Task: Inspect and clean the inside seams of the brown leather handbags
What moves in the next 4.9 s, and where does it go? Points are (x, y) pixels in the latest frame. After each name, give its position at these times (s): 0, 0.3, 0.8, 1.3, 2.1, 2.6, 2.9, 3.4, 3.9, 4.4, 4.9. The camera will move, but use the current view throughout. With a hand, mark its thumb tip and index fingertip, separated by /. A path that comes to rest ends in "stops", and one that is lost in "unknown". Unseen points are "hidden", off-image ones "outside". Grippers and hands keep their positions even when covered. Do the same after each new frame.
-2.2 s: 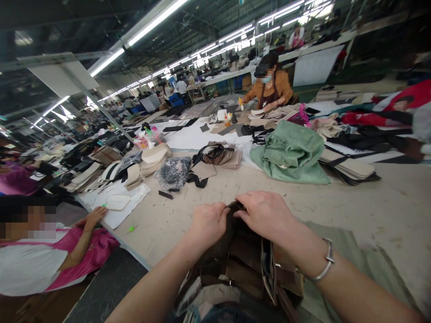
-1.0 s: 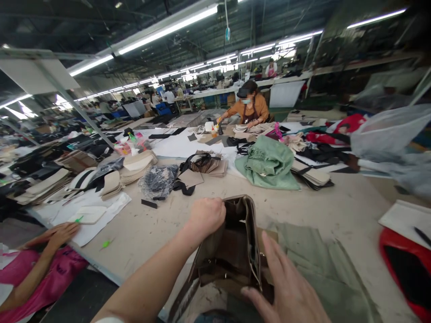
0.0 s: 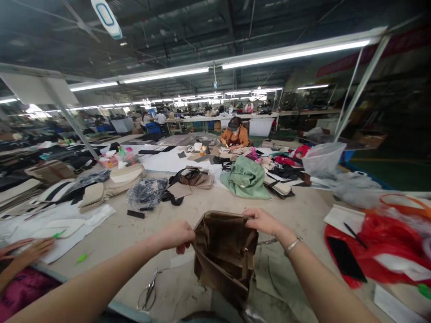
brown leather handbag: (225, 256) (231, 258) (231, 250) (229, 250) (230, 248) (232, 245) (232, 245) (224, 244) (227, 248) (223, 244) (221, 244)
left hand: (194, 239)/(188, 249) (221, 233)/(222, 221) (228, 219)/(225, 222) (228, 215)/(224, 218) (229, 214)/(224, 217) (230, 209)/(225, 212) (229, 209)/(225, 212) (203, 219)/(211, 190) (224, 214)/(227, 207) (203, 222)/(218, 203) (218, 204)/(229, 206)
right hand: (251, 225)/(244, 225) (246, 229)/(240, 225) (245, 225)/(240, 220) (246, 219)/(240, 216) (241, 218)/(238, 216) (241, 210)/(242, 218) (237, 213)/(236, 210) (238, 208)/(244, 215) (241, 215)/(247, 221) (243, 213)/(250, 220) (244, 222)/(250, 231)

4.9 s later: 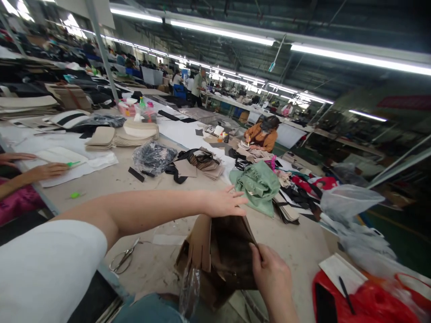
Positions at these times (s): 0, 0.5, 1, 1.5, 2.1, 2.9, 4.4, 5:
brown leather handbag: (219, 258) (221, 253) (219, 249) (221, 246) (222, 245) (220, 247) (218, 250) (219, 252)
left hand: (231, 212)/(243, 221) (238, 224)/(246, 224) (236, 223)/(237, 220) (241, 218)/(237, 216) (245, 217)/(242, 216) (245, 218)/(242, 217) (239, 214)/(236, 212) (240, 213)/(239, 212)
right hand: (253, 246)/(255, 258) (254, 247)/(253, 258) (253, 245)/(255, 259) (253, 243)/(254, 254) (256, 243)/(255, 256) (244, 228)/(250, 235) (242, 230)/(248, 245) (238, 220)/(242, 232)

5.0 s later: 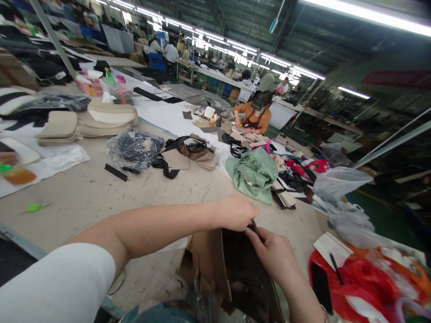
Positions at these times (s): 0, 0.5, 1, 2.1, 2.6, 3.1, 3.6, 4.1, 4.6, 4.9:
brown leather handbag: (230, 274) (233, 275) (232, 274) (229, 273) (226, 271) (227, 273) (229, 273) (229, 269) (230, 262) (232, 258)
left hand: (251, 222)/(249, 219) (251, 222)/(250, 220) (243, 228)/(253, 211) (238, 222)/(239, 217) (232, 218)/(237, 216) (235, 219)/(233, 218) (239, 216)/(236, 215) (239, 214)/(236, 213) (224, 216)/(225, 210) (227, 208)/(228, 208)
right hand: (250, 231)/(253, 242) (252, 229)/(257, 246) (255, 229)/(259, 246) (247, 223)/(250, 235) (246, 223)/(247, 235) (245, 223)/(247, 235) (247, 223)/(248, 234) (241, 224)/(242, 214) (243, 216)/(244, 224) (246, 215)/(246, 224)

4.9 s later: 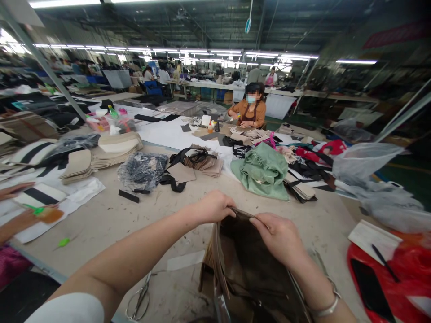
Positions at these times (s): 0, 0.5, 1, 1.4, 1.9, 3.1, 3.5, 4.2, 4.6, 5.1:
left hand: (234, 214)/(235, 214) (241, 212)/(240, 212) (240, 211)/(237, 214) (241, 216)/(241, 219) (240, 214)/(242, 215) (247, 215)/(248, 217) (246, 215)/(248, 218) (247, 213)/(248, 215) (246, 212)/(246, 214) (242, 216)/(244, 209)

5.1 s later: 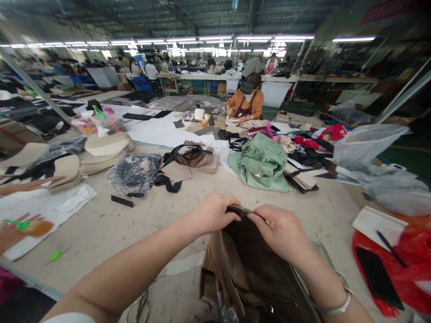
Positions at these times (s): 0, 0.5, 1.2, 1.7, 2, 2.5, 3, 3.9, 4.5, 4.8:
brown leather handbag: (249, 272) (251, 271) (253, 269) (253, 267) (250, 267) (251, 264) (253, 261) (256, 270) (254, 288) (250, 289)
left hand: (239, 218)/(241, 209) (239, 209)/(240, 212) (240, 208)/(233, 211) (242, 207)/(235, 211) (241, 208)/(235, 212) (240, 206)/(242, 207) (241, 203)/(241, 207) (244, 211)/(240, 211) (242, 219)/(236, 219) (240, 218)/(235, 219)
right hand: (252, 215)/(258, 225) (254, 213)/(260, 224) (255, 212)/(263, 224) (257, 215)/(259, 222) (247, 213)/(253, 216) (251, 208)/(257, 219) (261, 213)/(256, 202) (250, 209)/(252, 215) (277, 231)/(271, 217) (248, 221)/(244, 215)

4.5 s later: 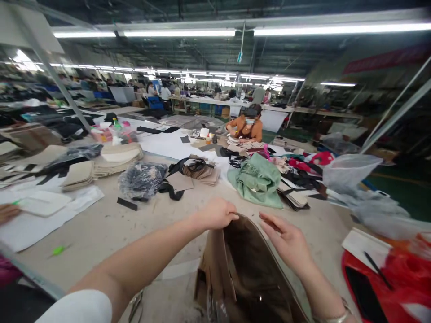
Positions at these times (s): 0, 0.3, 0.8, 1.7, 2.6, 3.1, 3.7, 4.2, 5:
left hand: (237, 218)/(232, 219) (236, 217)/(232, 219) (236, 216)/(229, 218) (235, 217)/(228, 220) (234, 216)/(229, 218) (225, 210)/(221, 214) (226, 211)/(221, 215) (224, 211)/(221, 215) (231, 219)/(231, 209)
right hand: (263, 225)/(260, 216) (241, 217)/(239, 214) (275, 209)/(273, 214) (261, 228)/(259, 218) (243, 216)/(245, 222) (245, 216)/(247, 222) (234, 213)/(238, 219) (263, 203)/(250, 203) (259, 240)/(253, 230)

